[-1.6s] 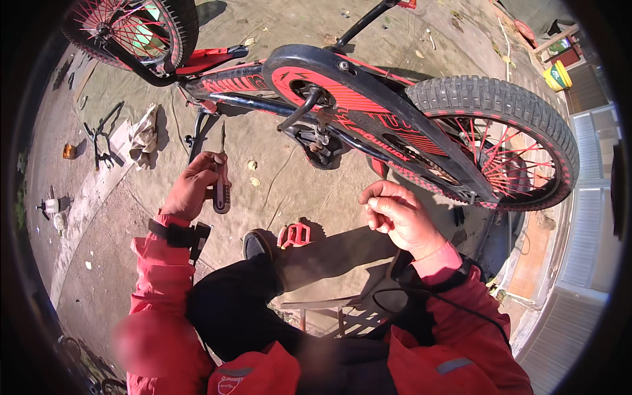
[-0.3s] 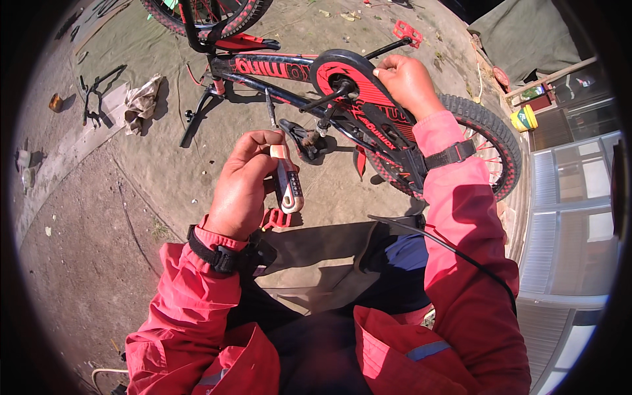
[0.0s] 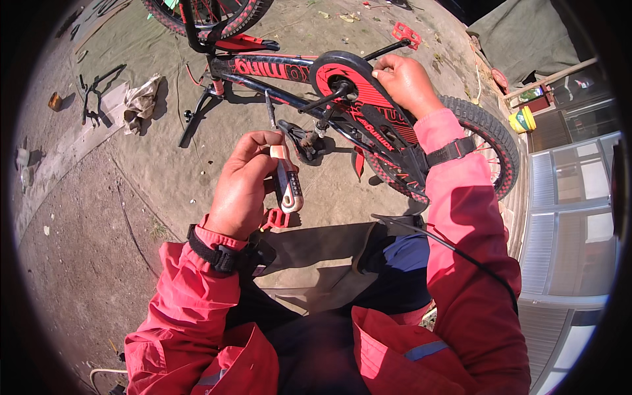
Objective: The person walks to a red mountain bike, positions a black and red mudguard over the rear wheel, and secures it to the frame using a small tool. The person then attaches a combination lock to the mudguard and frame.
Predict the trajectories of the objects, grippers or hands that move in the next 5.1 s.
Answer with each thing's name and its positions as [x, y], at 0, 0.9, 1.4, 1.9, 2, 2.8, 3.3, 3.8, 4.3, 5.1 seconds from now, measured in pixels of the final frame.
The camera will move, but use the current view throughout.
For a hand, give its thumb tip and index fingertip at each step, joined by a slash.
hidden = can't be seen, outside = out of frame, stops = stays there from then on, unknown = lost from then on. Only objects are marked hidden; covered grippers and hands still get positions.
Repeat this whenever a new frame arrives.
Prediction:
screwdriver with stars-and-stripes handle: [282, 166] [297, 93] [291, 64] [267, 44] [263, 44] [251, 42] stops
left hand: [272, 158]/[281, 137] [295, 85]/[303, 56] [303, 71]/[300, 48] [276, 49]/[283, 40] [270, 46]/[279, 39] [256, 44]/[264, 40] stops

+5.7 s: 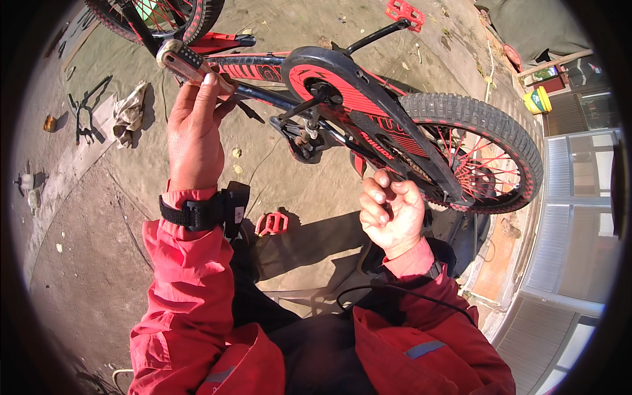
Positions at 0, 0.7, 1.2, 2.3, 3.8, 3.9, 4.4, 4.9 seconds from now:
screwdriver with stars-and-stripes handle: [199, 71] [353, 204] [369, 235] [330, 191] [287, 129] [286, 127] [278, 116] [275, 113]
small metal screw: hidden [377, 233] hidden [358, 216] [356, 70] [356, 69] [360, 75] [362, 78]
left hand: [207, 80]/[217, 70] [356, 220]/[355, 206] [362, 242]/[360, 229] [357, 214]/[345, 210] [316, 141]/[312, 144] [315, 139]/[311, 142] [308, 127]/[303, 129] [306, 127]/[302, 128]
right hand: [398, 177]/[387, 181] [419, 194]/[380, 183] [412, 193]/[364, 183] [357, 222]/[356, 209] [363, 76]/[367, 69] [362, 75]/[364, 68] [367, 81]/[367, 72] [373, 85]/[370, 76]

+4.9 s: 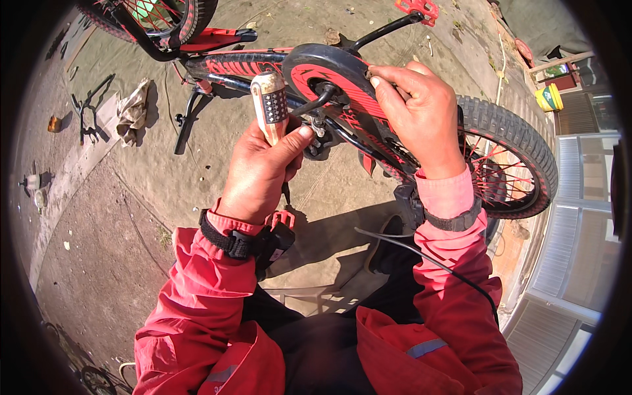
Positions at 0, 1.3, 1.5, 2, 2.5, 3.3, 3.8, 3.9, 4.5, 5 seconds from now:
screwdriver with stars-and-stripes handle: [273, 115] [297, 51] [294, 46] [285, 44] [283, 45] [285, 46] [287, 46] stops
left hand: [307, 129]/[303, 130] [316, 74]/[305, 50] [314, 68]/[306, 52] [308, 63]/[302, 47] [307, 67]/[299, 50] [307, 69]/[300, 45] [310, 69]/[304, 46] [309, 68]/[302, 49] [308, 68]/[302, 52] [309, 63]/[305, 45]

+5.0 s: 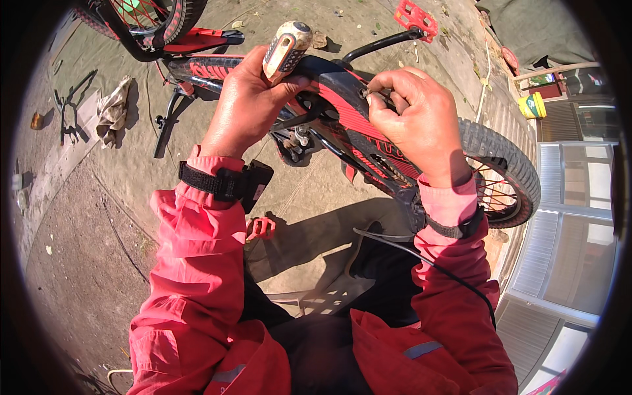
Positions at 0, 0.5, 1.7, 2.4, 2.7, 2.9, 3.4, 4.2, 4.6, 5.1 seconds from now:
screwdriver with stars-and-stripes handle: [283, 55] [285, 55] [287, 55] [288, 54] [288, 54] [288, 54] [288, 54] [256, 51] [225, 75] [216, 178]
left hand: [302, 77]/[299, 57] [304, 81]/[300, 51] [306, 81]/[302, 55] [306, 79]/[301, 55] [306, 79]/[301, 55] [307, 80]/[301, 56] [307, 80]/[302, 56] [285, 72]/[272, 51] [253, 92]/[242, 79] [240, 180]/[225, 162]
right hand: [376, 101]/[377, 89] [374, 99]/[375, 88] [373, 98]/[374, 91] [365, 96]/[376, 89] [369, 97]/[372, 91] [373, 97]/[375, 91] [373, 97]/[372, 90] [414, 157]/[402, 156] [371, 234]/[357, 228] [386, 239]/[377, 235]

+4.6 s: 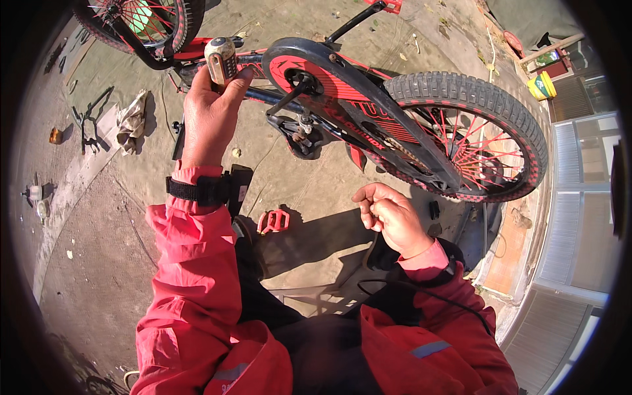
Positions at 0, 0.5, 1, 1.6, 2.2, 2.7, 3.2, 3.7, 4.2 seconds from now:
screwdriver with stars-and-stripes handle: [222, 65] [215, 144] [279, 70] outside outside outside outside outside outside
left hand: [245, 75]/[237, 68] [235, 145]/[223, 132] [312, 32]/outside outside outside outside outside outside outside
right hand: [372, 204]/[357, 198] [390, 210]/[380, 207] [394, 215]/[383, 217] [391, 221]/[380, 221] [391, 224]/[379, 225] [390, 224]/[378, 225] [390, 224]/[379, 224] [390, 223]/[378, 224] [400, 221]/[387, 210]

